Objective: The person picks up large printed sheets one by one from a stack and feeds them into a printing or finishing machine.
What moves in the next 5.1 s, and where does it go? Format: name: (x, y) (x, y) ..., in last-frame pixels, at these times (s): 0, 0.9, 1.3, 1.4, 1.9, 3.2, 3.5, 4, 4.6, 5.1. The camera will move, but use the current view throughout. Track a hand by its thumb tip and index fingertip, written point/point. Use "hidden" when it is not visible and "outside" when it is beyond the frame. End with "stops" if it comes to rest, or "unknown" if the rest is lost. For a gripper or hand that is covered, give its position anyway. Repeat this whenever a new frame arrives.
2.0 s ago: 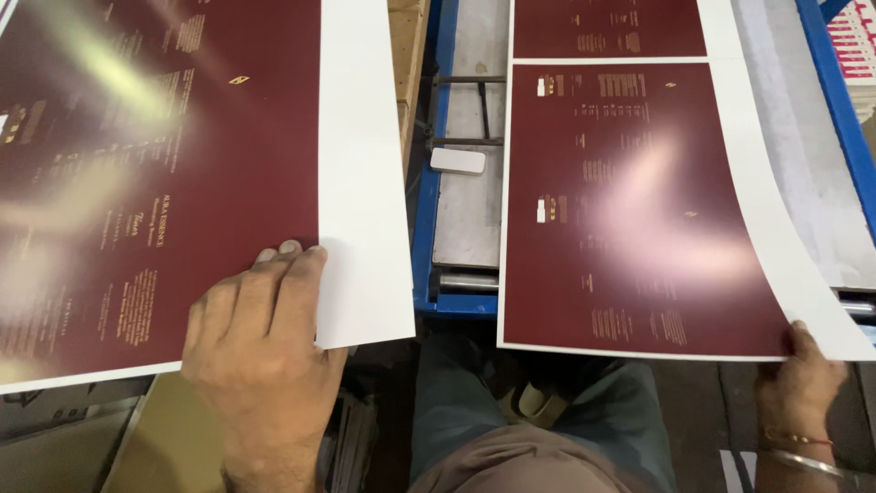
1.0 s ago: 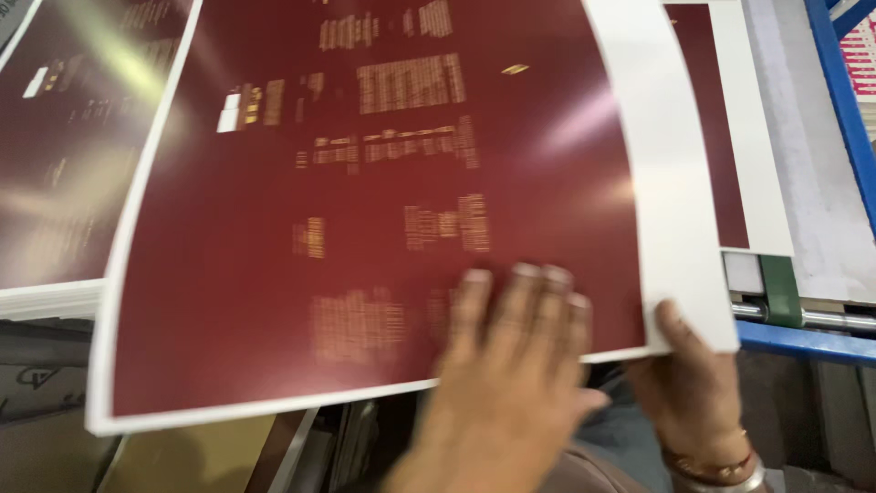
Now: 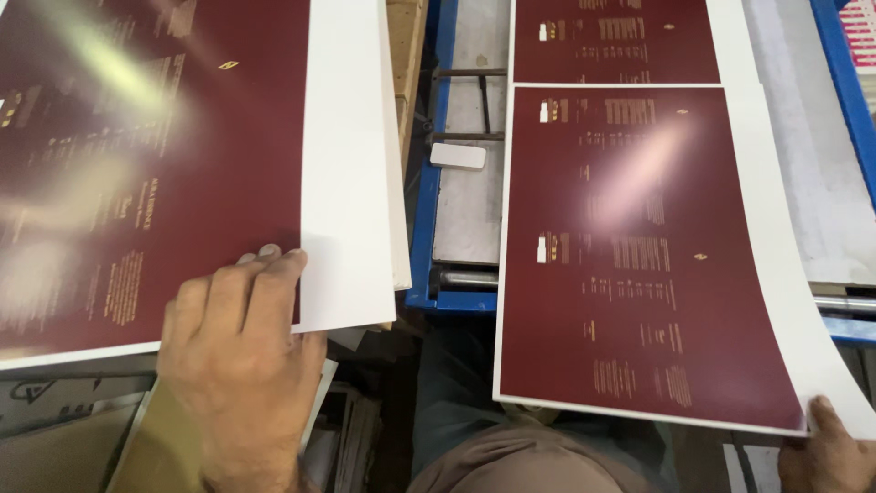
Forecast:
maroon printed sheet: (650, 240) (653, 221) (648, 26) (648, 26) (648, 26) (648, 26) (648, 26) (648, 26) (648, 26) hidden
maroon printed sheet: (164, 137) (137, 153) (128, 165) (110, 167) (365, 220) (655, 267) (653, 234) (647, 175) (617, 24) (617, 24)
maroon printed sheet: hidden hidden hidden hidden outside (149, 135) (143, 138) (129, 154) (250, 254) (523, 218)
left hand: (296, 273)/(292, 256) (293, 285)/(282, 266) (292, 305)/(273, 263) (261, 292)/(252, 261) (610, 443)/(590, 353) (284, 282)/(269, 256) (291, 282)/(271, 259) (301, 309)/(272, 274) (518, 387)/(503, 332) (431, 431)/(383, 348)
right hand: (827, 398)/(814, 396) (808, 336)/(799, 329) (734, 335)/(716, 330) (720, 330)/(697, 320) (689, 329)/(667, 277) (841, 433)/(826, 437) (853, 385)/(836, 379) (769, 328)/(742, 326) (649, 373)/(619, 319) (740, 281)/(745, 259)

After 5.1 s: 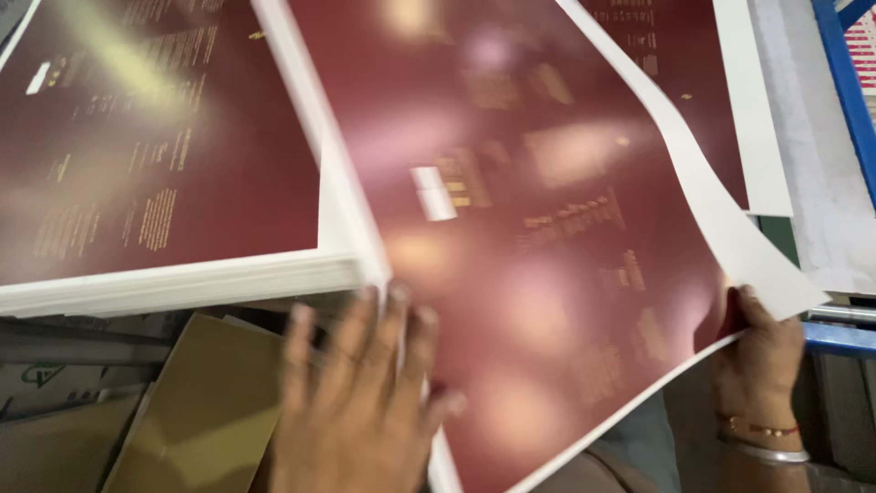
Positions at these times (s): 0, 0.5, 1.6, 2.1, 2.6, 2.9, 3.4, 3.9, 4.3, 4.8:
maroon printed sheet: (547, 205) (677, 214) (659, 198) (651, 19) stops
maroon printed sheet: (157, 123) (213, 108) (213, 113) (186, 103) (420, 153) (583, 206) (672, 217) (665, 228) (662, 193) (634, 0)
maroon printed sheet: hidden hidden hidden (303, 220) (303, 220) (303, 220) (219, 94) (247, 86) (230, 99) (215, 108)
left hand: (455, 390)/(415, 311) (340, 262)/(311, 219) (325, 249)/(309, 236) (268, 201)/(265, 180) (614, 405)/(594, 315) (455, 332)/(405, 252) (348, 242)/(323, 201) (320, 238)/(322, 224) (323, 245)/(323, 232) (329, 247)/(303, 213)
right hand: (746, 288)/(751, 267) (836, 360)/(838, 357) (804, 346)/(804, 340) (737, 339)/(719, 327) (664, 318)/(648, 286) (759, 298)/(765, 284) (821, 383)/(820, 371) (821, 440)/(828, 427) (812, 370)/(814, 356) (749, 350)/(732, 345)

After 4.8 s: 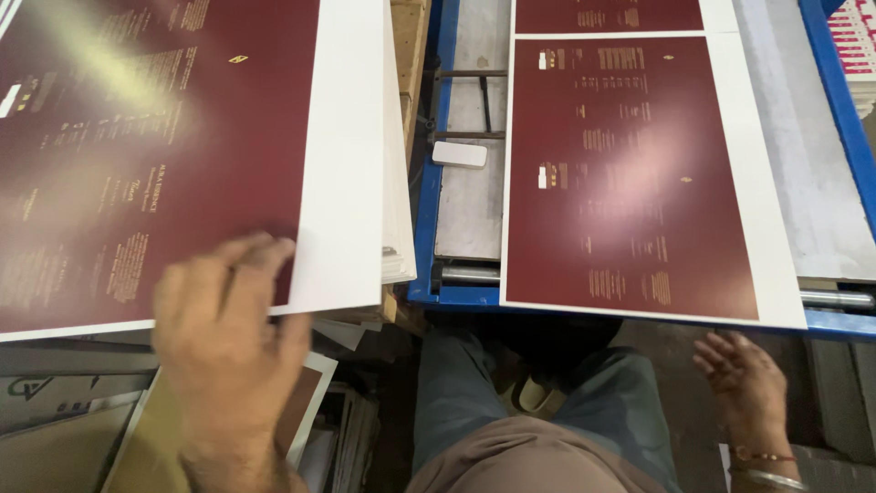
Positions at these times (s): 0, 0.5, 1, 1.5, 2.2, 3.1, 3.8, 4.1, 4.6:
maroon printed sheet: (171, 137) (148, 138) (347, 214) (627, 191) (640, 231) outside stops
maroon printed sheet: hidden hidden (16, 170) (166, 124) (185, 118) (161, 127) (285, 237) (505, 218) (656, 212)
maroon printed sheet: hidden hidden hidden hidden hidden hidden outside outside (170, 118)
left hand: (308, 269)/(277, 237) (256, 253)/(245, 212) (594, 406)/(572, 318) (344, 253)/(279, 193) (300, 244)/(286, 229) (298, 279)/(273, 227) (590, 421)/(563, 323) (453, 374)/(399, 286) (325, 256)/(291, 203)
right hand: (742, 339)/(725, 334) (696, 325)/(672, 310) (652, 311)/(634, 276) (806, 325)/(816, 308) (828, 402)/(834, 396) (695, 335)/(675, 330) (646, 310)/(640, 268) (743, 280)/(747, 257) (819, 373)/(813, 370)

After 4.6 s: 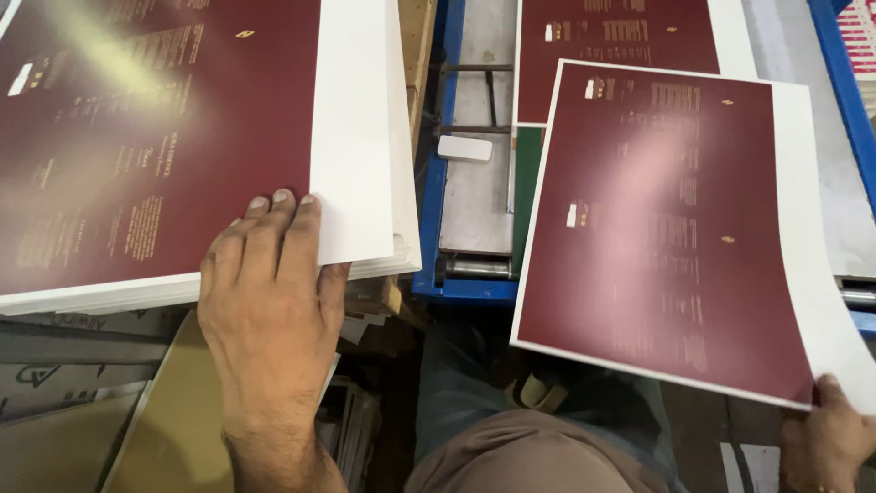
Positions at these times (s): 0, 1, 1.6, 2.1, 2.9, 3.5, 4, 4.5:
maroon printed sheet: (677, 219) (678, 209) (788, 101) stops
maroon printed sheet: (185, 116) (163, 128) (178, 105) (181, 113) (418, 213) (680, 219) (672, 157) outside
maroon printed sheet: hidden hidden hidden hidden (12, 167) (161, 106) (185, 90) (198, 63)
left hand: (339, 259)/(306, 204) (311, 258)/(296, 237) (312, 244)/(292, 235) (327, 276)/(307, 228) (669, 475)/(648, 388) (335, 259)/(283, 196) (303, 244)/(289, 225) (315, 285)/(289, 235)
right hand: (827, 380)/(820, 377) (738, 342)/(719, 339) (651, 389)/(633, 383) (633, 357)/(615, 347) (687, 338)/(668, 297) (821, 364)/(825, 351) (813, 292)/(820, 287) (673, 330)/(654, 321)

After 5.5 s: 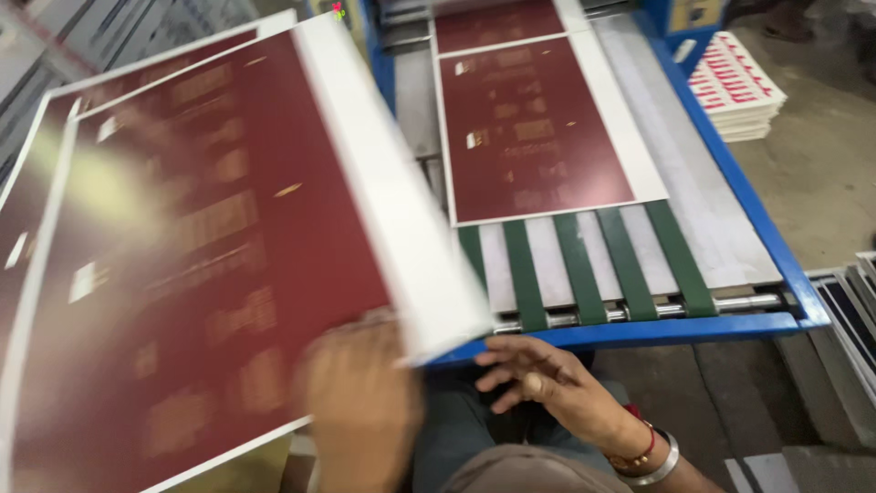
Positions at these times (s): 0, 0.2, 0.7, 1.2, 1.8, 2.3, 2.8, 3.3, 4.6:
maroon printed sheet: (219, 253) (241, 304) (509, 238) (521, 255) (494, 217) (455, 218) (455, 218) (455, 218) hidden
maroon printed sheet: (30, 219) (30, 219) (30, 219) (30, 219) (45, 252) (59, 272) (305, 226) (551, 206) (508, 207)
maroon printed sheet: hidden hidden hidden hidden hidden hidden outside (130, 258) (154, 262)
left hand: (390, 369)/(373, 333) (520, 440)/(498, 381) outside/(368, 465) (304, 414)/(263, 380) (286, 369)/(262, 339) (252, 351)/(232, 317) (516, 418)/(485, 365) (313, 361)/(274, 311) (291, 348)/(265, 319)
right hand: (531, 370)/(503, 352) (536, 333)/(520, 324) (693, 345)/(699, 333) (715, 338)/(722, 328) (634, 301)/(633, 302) (592, 306)/(581, 304) (579, 281)/(575, 265) (706, 292)/(713, 282) (663, 322)/(652, 318)

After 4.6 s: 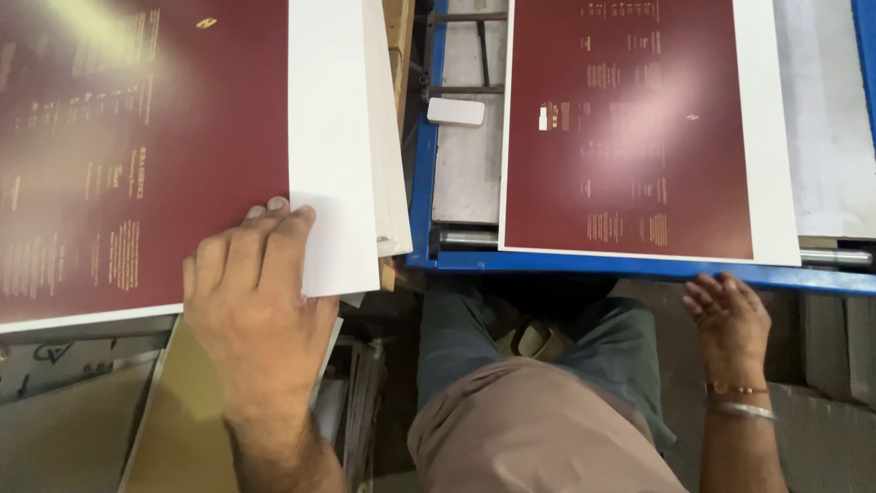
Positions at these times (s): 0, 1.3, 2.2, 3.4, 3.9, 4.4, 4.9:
maroon printed sheet: (157, 116) (566, 134) (658, 176) (711, 51) stops
maroon printed sheet: hidden (131, 107) (165, 90) (132, 91) (96, 114) (358, 83) (661, 120)
maroon printed sheet: hidden hidden hidden hidden hidden outside (107, 104)
left hand: (328, 253)/(298, 214) (354, 265)/(297, 197) (307, 229)/(279, 193) (304, 252)/(277, 194) (280, 225)/(263, 187) (592, 340)/(577, 269) (309, 245)/(283, 198)
right hand: (732, 280)/(719, 274) (752, 220)/(765, 204) (822, 323)/(829, 314) (692, 302)/(677, 294) (615, 264)/(589, 248) (634, 227)/(607, 209) (803, 245)/(815, 234)

